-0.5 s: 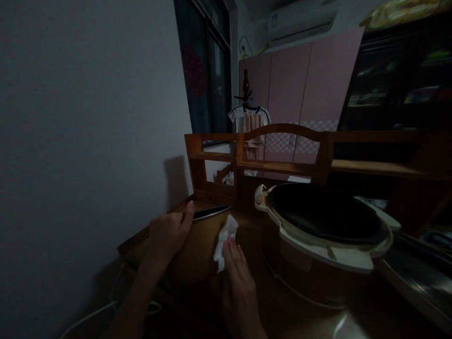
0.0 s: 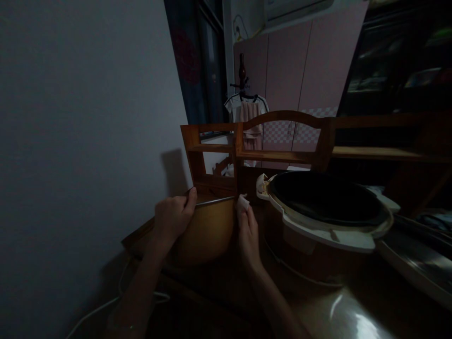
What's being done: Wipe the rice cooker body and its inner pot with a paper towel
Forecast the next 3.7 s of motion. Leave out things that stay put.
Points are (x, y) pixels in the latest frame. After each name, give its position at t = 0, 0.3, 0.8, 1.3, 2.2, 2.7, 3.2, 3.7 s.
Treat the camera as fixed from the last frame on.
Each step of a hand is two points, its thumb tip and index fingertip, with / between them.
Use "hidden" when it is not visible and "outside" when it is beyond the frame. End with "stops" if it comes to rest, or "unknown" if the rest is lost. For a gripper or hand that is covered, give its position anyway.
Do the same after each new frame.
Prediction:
golden inner pot: (203, 231) (202, 228) (203, 228) (200, 229) (196, 226) stops
white paper towel: (243, 204) (237, 204) (237, 203) (236, 203) (208, 209) (207, 210) (208, 214) (208, 221)
left hand: (196, 190)/(189, 210) (195, 189)/(189, 208) (195, 189)/(188, 210) (192, 189)/(185, 211) (194, 184)/(187, 203) (191, 185)/(186, 204) (189, 184)/(184, 204) (186, 183)/(181, 203)
right hand: (244, 210)/(242, 202) (236, 212)/(230, 206) unknown

